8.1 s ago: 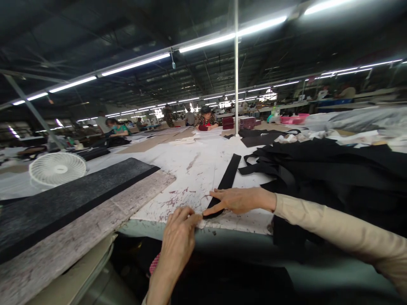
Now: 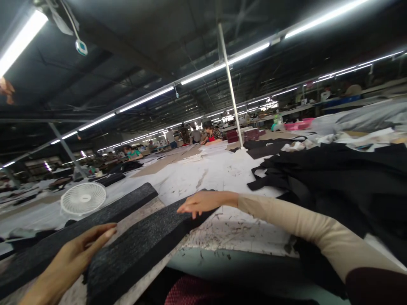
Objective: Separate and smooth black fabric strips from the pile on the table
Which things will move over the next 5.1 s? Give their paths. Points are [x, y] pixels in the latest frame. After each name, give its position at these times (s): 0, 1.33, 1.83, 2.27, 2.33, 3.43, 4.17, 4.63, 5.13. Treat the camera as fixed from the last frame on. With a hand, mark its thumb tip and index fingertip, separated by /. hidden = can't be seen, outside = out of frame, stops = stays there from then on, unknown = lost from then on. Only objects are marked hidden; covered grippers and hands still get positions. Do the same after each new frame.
black fabric strip: hidden [207, 195] [174, 205] [111, 223] [94, 228] [220, 232] [196, 248] [201, 265] [231, 240]
left hand: [124, 228]/[126, 225] [204, 193]/[207, 193] unknown
right hand: [189, 210]/[183, 213] [220, 201]/[217, 203] [218, 202]/[215, 202] [217, 201]/[212, 199] [213, 200]/[209, 197] [250, 179]/[241, 178] [200, 196]/[180, 197] [235, 218]/[222, 214] [242, 208]/[233, 204]

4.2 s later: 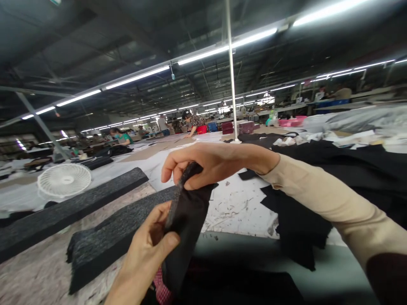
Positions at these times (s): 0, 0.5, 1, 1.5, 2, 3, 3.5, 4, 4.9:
black fabric strip: [188, 229] [189, 245] [219, 224] [225, 213] [225, 214] [230, 201] [231, 202] [218, 217] [219, 216]
left hand: [178, 229]/[180, 211] [130, 247]/[128, 242] [219, 202]/[220, 197] [221, 201]/[227, 196] [221, 201]/[227, 196] [224, 194]/[229, 195] [224, 195]/[231, 194] [215, 205]/[219, 204] [210, 208]/[217, 210]
right hand: [195, 180]/[173, 179] [225, 205]/[213, 200] [232, 196]/[224, 191] [236, 189]/[228, 190] [235, 189]/[230, 190] [238, 181]/[226, 184] [238, 182]/[228, 184] [242, 187]/[229, 188] [244, 189]/[223, 195]

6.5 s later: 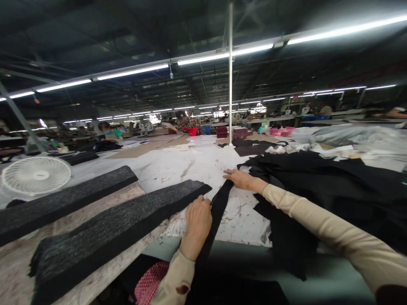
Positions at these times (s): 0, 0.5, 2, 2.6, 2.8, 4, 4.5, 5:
black fabric strip: [217, 212] [218, 220] [214, 213] [217, 211] [217, 211] [213, 206] [216, 193] [218, 187]
left hand: [208, 205]/[210, 207] [210, 214]/[213, 215] [201, 213]/[203, 207] [199, 221]/[207, 220] [199, 222]/[207, 220] [196, 220]/[202, 219] [196, 223]/[200, 221] [194, 227]/[198, 231]
right hand: [234, 182]/[219, 181] [232, 196]/[214, 196] [223, 193]/[213, 192] [230, 196]/[214, 200] [234, 197]/[213, 201] [216, 200]/[207, 199] [226, 206]/[204, 211] [230, 204]/[205, 211]

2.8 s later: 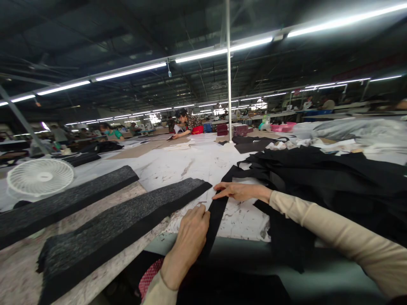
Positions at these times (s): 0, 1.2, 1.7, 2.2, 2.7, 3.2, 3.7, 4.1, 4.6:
black fabric strip: [218, 208] [213, 203] [216, 191] [218, 185] [218, 183] [219, 181] [219, 182] stops
left hand: [200, 219]/[208, 218] [197, 217]/[203, 217] [197, 221]/[201, 219] [195, 225]/[199, 228] [193, 214]/[197, 214] [194, 221]/[198, 222] [194, 223]/[199, 223] [189, 223]/[193, 225] [190, 228]/[197, 231]
right hand: [234, 194]/[213, 199] [217, 198]/[207, 197] [227, 203]/[204, 209] [231, 201]/[206, 208] [209, 207]/[200, 206] [209, 207]/[201, 206] [213, 212]/[202, 215] [212, 221]/[199, 222] [212, 222]/[198, 224]

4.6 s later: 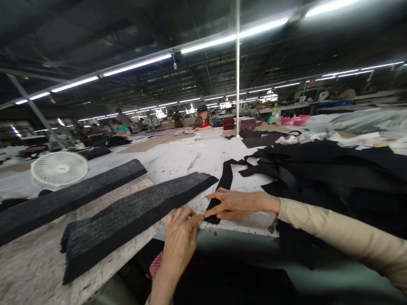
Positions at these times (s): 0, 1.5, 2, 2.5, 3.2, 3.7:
right hand: [219, 214]/[206, 216] [240, 258]/[235, 267] unknown

